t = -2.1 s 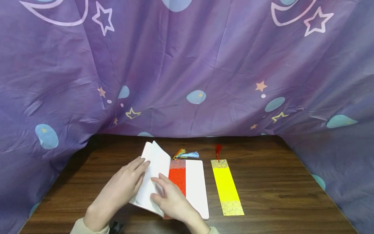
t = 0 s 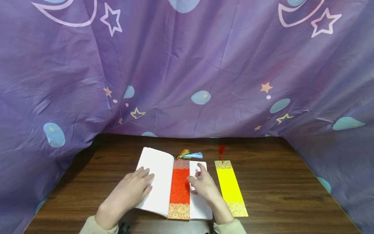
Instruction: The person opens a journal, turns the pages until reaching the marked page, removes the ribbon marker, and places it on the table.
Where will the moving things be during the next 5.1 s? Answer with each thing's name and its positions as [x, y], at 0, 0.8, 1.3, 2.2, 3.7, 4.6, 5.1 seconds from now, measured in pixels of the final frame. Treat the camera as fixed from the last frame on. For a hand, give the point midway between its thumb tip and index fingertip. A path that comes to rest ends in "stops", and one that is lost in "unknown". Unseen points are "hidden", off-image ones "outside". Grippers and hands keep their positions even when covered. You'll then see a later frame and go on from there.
red bookmark with orange tassel: [180, 188] [179, 188] [185, 183] [212, 169] [250, 182] [249, 184] [249, 185]
right hand: [198, 169] [190, 179] [196, 174] [223, 160] [259, 174] [258, 177] [250, 168]

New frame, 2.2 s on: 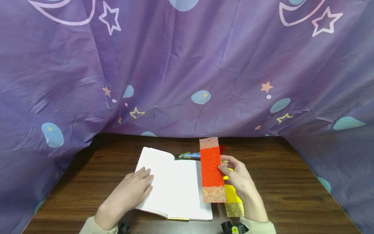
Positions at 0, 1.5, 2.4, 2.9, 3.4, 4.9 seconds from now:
red bookmark with orange tassel: [212, 169] [250, 182] stops
right hand: [223, 160] [259, 174] [258, 177] [250, 168] [227, 169] [202, 198]

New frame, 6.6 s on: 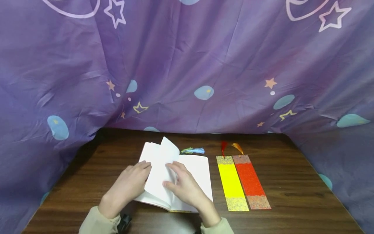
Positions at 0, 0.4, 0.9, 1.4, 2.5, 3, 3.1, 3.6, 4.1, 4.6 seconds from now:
left hand: [157, 170] [159, 165] [166, 166] [167, 174] [164, 175] [165, 175] [165, 174] [163, 174] [158, 171] [158, 163]
right hand: [172, 171] [167, 176] [163, 183] [163, 192] [198, 197] [203, 191] [204, 189] [198, 164] [180, 168] [166, 179]

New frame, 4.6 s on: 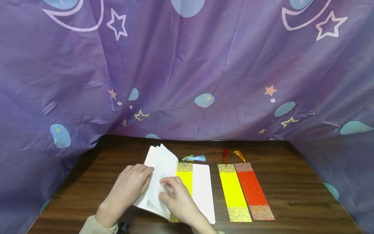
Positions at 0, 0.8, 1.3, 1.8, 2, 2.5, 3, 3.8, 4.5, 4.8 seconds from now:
yellow bookmark with green tassel: [185, 185] [185, 185] [185, 185] [183, 191] [182, 191] [181, 189] [197, 174] [233, 162] [262, 166] [268, 171]
left hand: [158, 170] [164, 183] stops
right hand: [166, 186] [163, 195] [187, 178] [200, 172] [200, 174] [192, 183] [209, 170] [245, 159] [273, 163] [279, 168]

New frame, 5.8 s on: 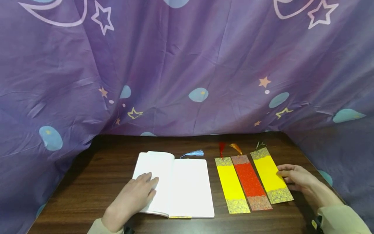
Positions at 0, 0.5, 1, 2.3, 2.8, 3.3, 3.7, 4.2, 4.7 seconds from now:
right hand: [277, 171] [277, 176] [276, 174] [211, 179] [196, 198] [198, 202] [201, 201] [197, 179] [184, 164]

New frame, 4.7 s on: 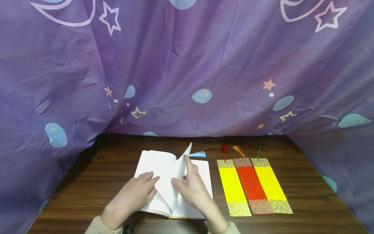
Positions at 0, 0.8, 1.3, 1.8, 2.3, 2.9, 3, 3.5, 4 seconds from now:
left hand: [163, 182] [160, 174] [163, 170] [168, 180] [166, 184] stops
right hand: [185, 165] [166, 180] [158, 189] [158, 198] [166, 203] [185, 202] [187, 201] [193, 204] [198, 203]

